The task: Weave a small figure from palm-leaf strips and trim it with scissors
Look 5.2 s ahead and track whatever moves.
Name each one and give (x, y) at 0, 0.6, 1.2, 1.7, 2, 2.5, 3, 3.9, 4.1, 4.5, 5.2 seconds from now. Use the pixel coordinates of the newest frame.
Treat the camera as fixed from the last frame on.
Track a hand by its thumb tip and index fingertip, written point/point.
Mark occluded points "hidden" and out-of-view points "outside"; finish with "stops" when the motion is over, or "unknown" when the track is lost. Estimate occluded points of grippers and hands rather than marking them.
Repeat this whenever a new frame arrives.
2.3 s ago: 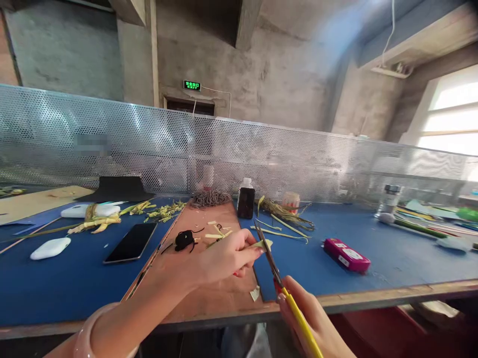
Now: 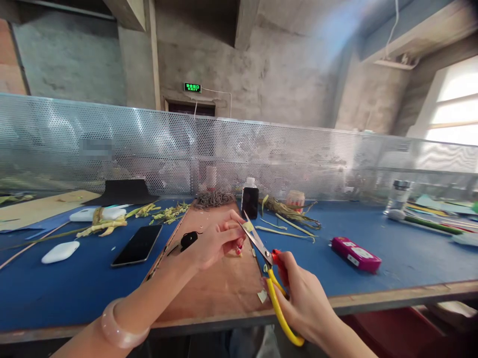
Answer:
scissors with red and yellow handles: (271, 268) (273, 272) (276, 278) (280, 284) (281, 286) (286, 281) (291, 282) (284, 281) (284, 281) (284, 281) (280, 282)
small rolled palm-leaf coil: (247, 227) (252, 232) (256, 236) (260, 239) (261, 240) (261, 240) (257, 240) (253, 250) (253, 249) (252, 248) (247, 246)
left hand: (246, 230)/(242, 229) (250, 236)/(244, 236) (256, 239)/(249, 239) (260, 243)/(253, 242) (261, 244)/(257, 244) (261, 243)/(257, 244) (254, 237)/(253, 240) (252, 241)/(246, 250) (252, 241)/(246, 250) (254, 241)/(243, 254) (247, 238)/(228, 260)
right hand: (267, 279)/(274, 268) (266, 282)/(277, 279) (267, 286)/(282, 289) (272, 287)/(285, 302) (271, 289)/(282, 304) (281, 279)/(290, 298) (281, 290)/(290, 291) (284, 295)/(288, 272) (284, 294)/(289, 271) (280, 294)/(291, 273) (279, 293)/(290, 272)

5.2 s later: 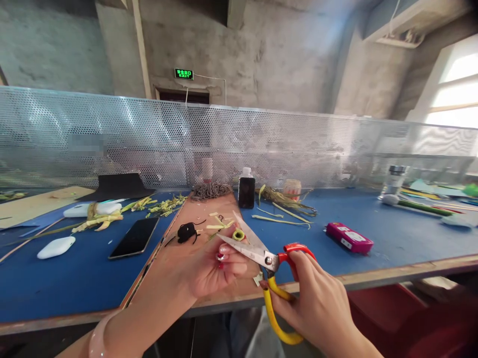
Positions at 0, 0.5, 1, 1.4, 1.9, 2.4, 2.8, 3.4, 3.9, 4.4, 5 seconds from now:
scissors with red and yellow handles: (273, 267) (273, 266) (275, 267) (275, 268) (276, 268) (277, 270) stops
small rolled palm-leaf coil: (239, 235) (241, 234) (242, 234) (242, 236) (244, 238) (246, 241) (247, 240) (250, 242) stops
left hand: (238, 227)/(221, 249) (241, 226)/(233, 242) (241, 226)/(236, 239) (240, 227)/(236, 238) (241, 230)/(236, 242) (245, 236)/(237, 245) (243, 236)/(239, 244) (246, 239)/(242, 246) (246, 240)/(238, 249) (247, 238)/(240, 247) (250, 244)/(241, 250)
right hand: (272, 278)/(282, 258) (271, 277)/(281, 258) (275, 279)/(283, 264) (276, 282)/(285, 263) (278, 277)/(286, 265) (276, 279)/(286, 267) (280, 281)/(291, 271) (278, 285)/(289, 270) (279, 287)/(292, 277) (281, 289)/(292, 279) (278, 287)/(290, 276)

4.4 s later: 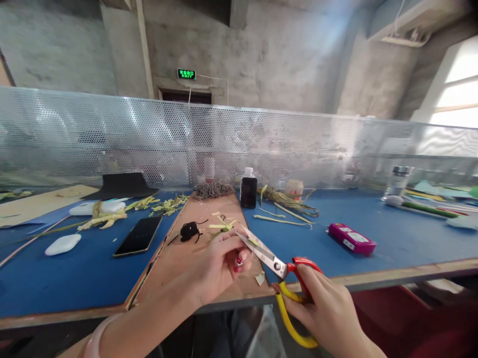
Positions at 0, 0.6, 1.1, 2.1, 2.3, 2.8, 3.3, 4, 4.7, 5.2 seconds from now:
scissors with red and yellow handles: (282, 273) (280, 272) (281, 269) (293, 238) (296, 236) (296, 240) (301, 245) stops
small rolled palm-leaf coil: (252, 242) (254, 244) (251, 238) (231, 210) (230, 210) (233, 215) (227, 214) (228, 211) stops
left hand: (250, 236)/(243, 245) (253, 242)/(244, 248) (248, 234)/(242, 241) (230, 211)/(230, 214) (229, 211)/(227, 212) (233, 214)/(230, 216) (233, 217)/(232, 214) (229, 211)/(228, 213) (226, 210)/(228, 206) (229, 214)/(229, 202)
right hand: (284, 287)/(294, 278) (280, 285)/(292, 275) (281, 278)/(289, 270) (287, 239)/(290, 245) (293, 225)/(303, 250) (287, 234)/(294, 236) (234, 218)/(233, 216) (228, 219)/(226, 216) (226, 213)/(224, 212) (228, 213)/(223, 215)

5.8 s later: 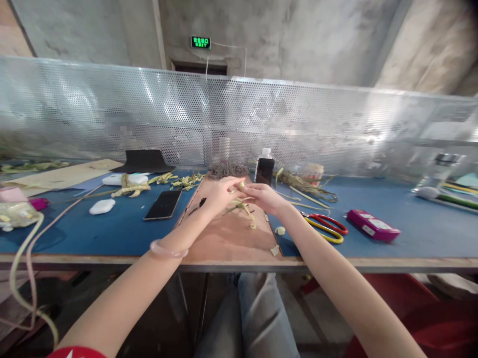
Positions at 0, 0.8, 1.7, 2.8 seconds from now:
left hand: (243, 191)/(247, 180) (244, 187)/(239, 187) unknown
right hand: (243, 189)/(238, 190) (244, 190)/(240, 191) (244, 190)/(240, 198) (246, 196)/(246, 198)

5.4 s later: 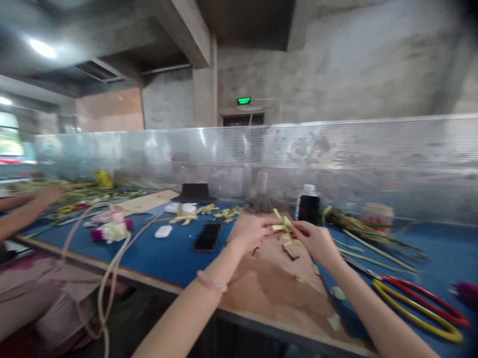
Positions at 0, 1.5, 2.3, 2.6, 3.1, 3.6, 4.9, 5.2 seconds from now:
small rolled palm-leaf coil: (288, 224) (293, 211) (288, 214) (288, 213) (291, 211) (288, 212) (284, 217) (282, 218)
left hand: (287, 230)/(289, 226) (278, 223)/(281, 214) (279, 221)/(280, 216) (282, 224)/(280, 217) (285, 226)/(285, 212) (283, 224)/(280, 223) (275, 213)/(277, 224) (284, 225)/(284, 226)
right hand: (292, 227)/(288, 226) (298, 219)/(295, 214) (292, 223)/(288, 218) (292, 222)/(288, 218) (295, 219)/(290, 215) (293, 223)/(287, 218) (292, 225)/(285, 219) (289, 227)/(283, 221)

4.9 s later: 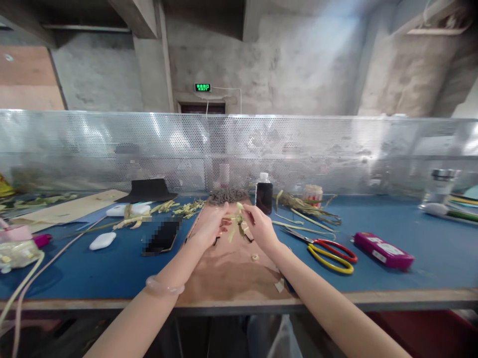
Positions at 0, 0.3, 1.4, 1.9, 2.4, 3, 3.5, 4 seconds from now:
woven palm-leaf figure: (235, 220) (235, 220) (238, 221) (236, 226) (236, 228) stops
left hand: (231, 204)/(235, 214) (239, 215)/(240, 216) (240, 210)/(239, 212) (239, 210)/(240, 203) (237, 211)/(237, 210) (238, 210)/(239, 207) (238, 212)/(239, 210) (237, 211)/(237, 211)

